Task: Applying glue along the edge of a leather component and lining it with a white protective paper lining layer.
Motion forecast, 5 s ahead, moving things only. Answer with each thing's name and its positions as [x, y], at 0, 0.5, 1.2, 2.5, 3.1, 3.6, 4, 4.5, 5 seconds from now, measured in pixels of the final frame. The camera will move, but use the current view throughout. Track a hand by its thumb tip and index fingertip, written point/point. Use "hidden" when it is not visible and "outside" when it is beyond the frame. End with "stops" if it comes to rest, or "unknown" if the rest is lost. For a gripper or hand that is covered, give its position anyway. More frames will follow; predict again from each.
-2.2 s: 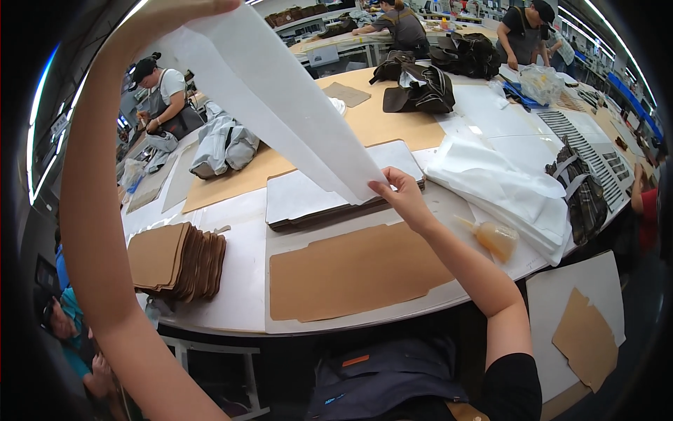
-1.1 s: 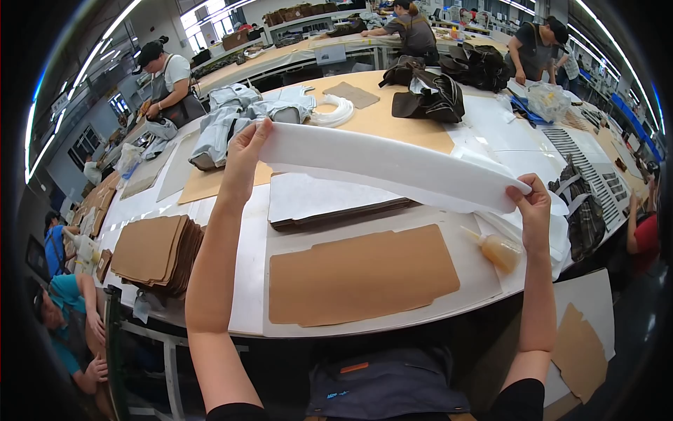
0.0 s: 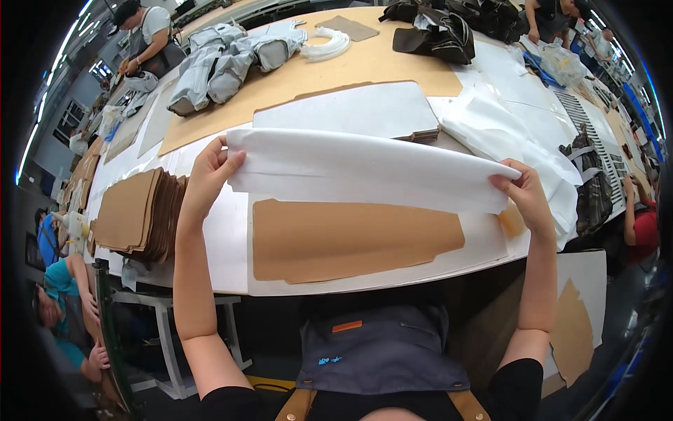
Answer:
white paper lining sheet: [370, 168] [358, 211] [357, 250] [352, 251] [355, 251] [360, 250] [361, 249] [355, 252] [351, 248]
left hand: [243, 153]/[245, 142] [243, 211]/[245, 203] [254, 257]/[252, 258] [261, 258]/[253, 262] [260, 258]/[252, 261] [257, 259]/[250, 262] [257, 259]/[251, 261] [256, 260]/[250, 261] [263, 260]/[256, 261]
right hand: [493, 178]/[490, 172] [472, 199]/[469, 191] [460, 228]/[459, 222] [455, 229]/[455, 219] [456, 229]/[459, 222] [453, 229]/[466, 228] [452, 229]/[467, 227] [454, 225]/[465, 204] [339, 295]/[323, 275]

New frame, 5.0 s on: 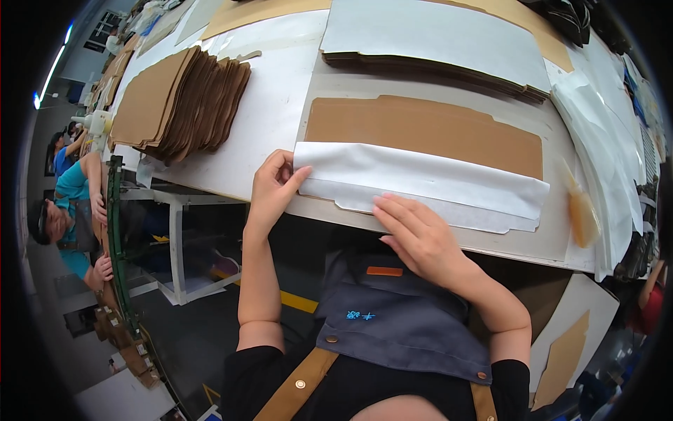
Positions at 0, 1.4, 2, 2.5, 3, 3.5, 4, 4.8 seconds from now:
left hand: [308, 169]/[299, 169] [306, 169]/[300, 168] [306, 169]/[300, 168] [318, 189]/[305, 188] [305, 169]/[293, 168] [307, 169]/[295, 167] [290, 177]/[289, 161] [379, 250]/[384, 199]
right hand: [393, 237]/[385, 209] [386, 238]/[369, 210] [366, 235]/[346, 203] [365, 235]/[346, 202] [363, 236]/[344, 206] [362, 238]/[343, 208] [359, 240]/[343, 210] [414, 245]/[416, 210]

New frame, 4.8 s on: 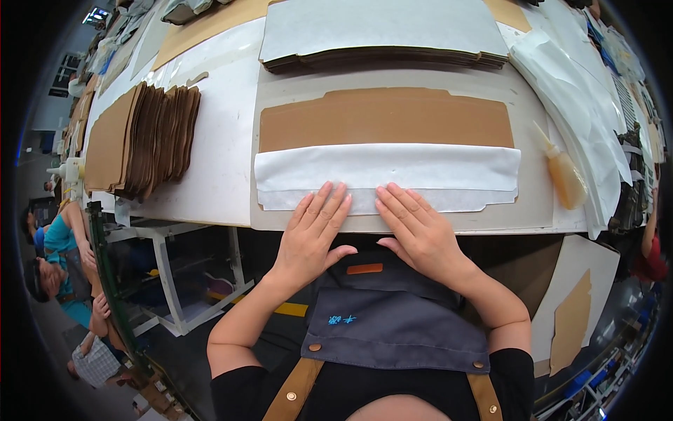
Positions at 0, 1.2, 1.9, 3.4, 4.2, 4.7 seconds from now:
white paper lining sheet: [387, 179] [387, 179] [387, 179] [395, 175] [390, 164] [389, 165]
left hand: [354, 249]/[348, 198] [338, 245]/[320, 196] [305, 235]/[273, 194] [318, 175]/[317, 153] [322, 116]/[313, 114] [325, 114]/[315, 112]
right hand: [388, 239]/[383, 203] [453, 239]/[492, 192] [466, 237]/[507, 192] [482, 150]/[482, 145] [461, 119]/[470, 120] [460, 117]/[472, 119]

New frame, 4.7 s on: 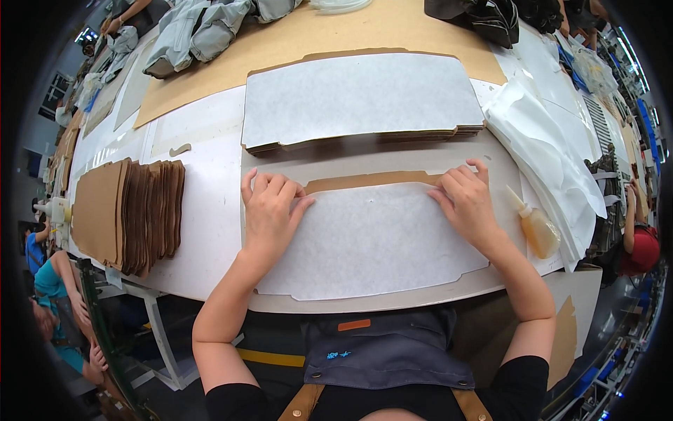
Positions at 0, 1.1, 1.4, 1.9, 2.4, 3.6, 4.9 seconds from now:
left hand: [308, 198]/[299, 198] [361, 247]/[373, 211] [357, 245]/[372, 211] stops
right hand: [435, 191]/[446, 193] [442, 207]/[448, 186] [394, 268]/[400, 207] [425, 243]/[442, 185] [452, 233]/[487, 180] [433, 264]/[456, 206] [387, 233]/[397, 169]

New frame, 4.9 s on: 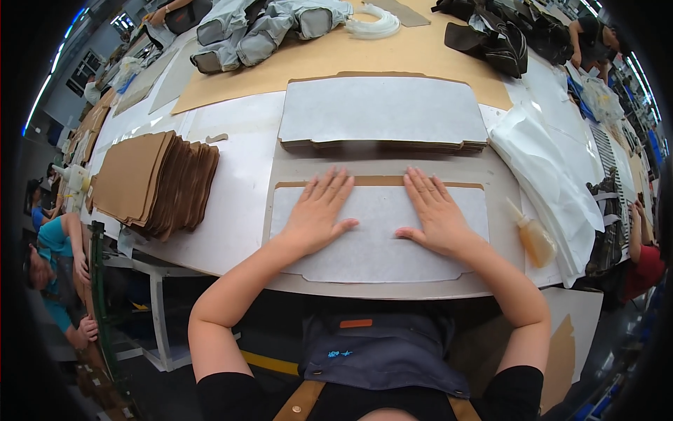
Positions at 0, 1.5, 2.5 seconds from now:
left hand: [352, 219]/[350, 178] [297, 189]/[290, 181] [261, 221]/[258, 228]
right hand: [396, 233]/[410, 176] [454, 192]/[458, 187] [490, 228]/[491, 232]

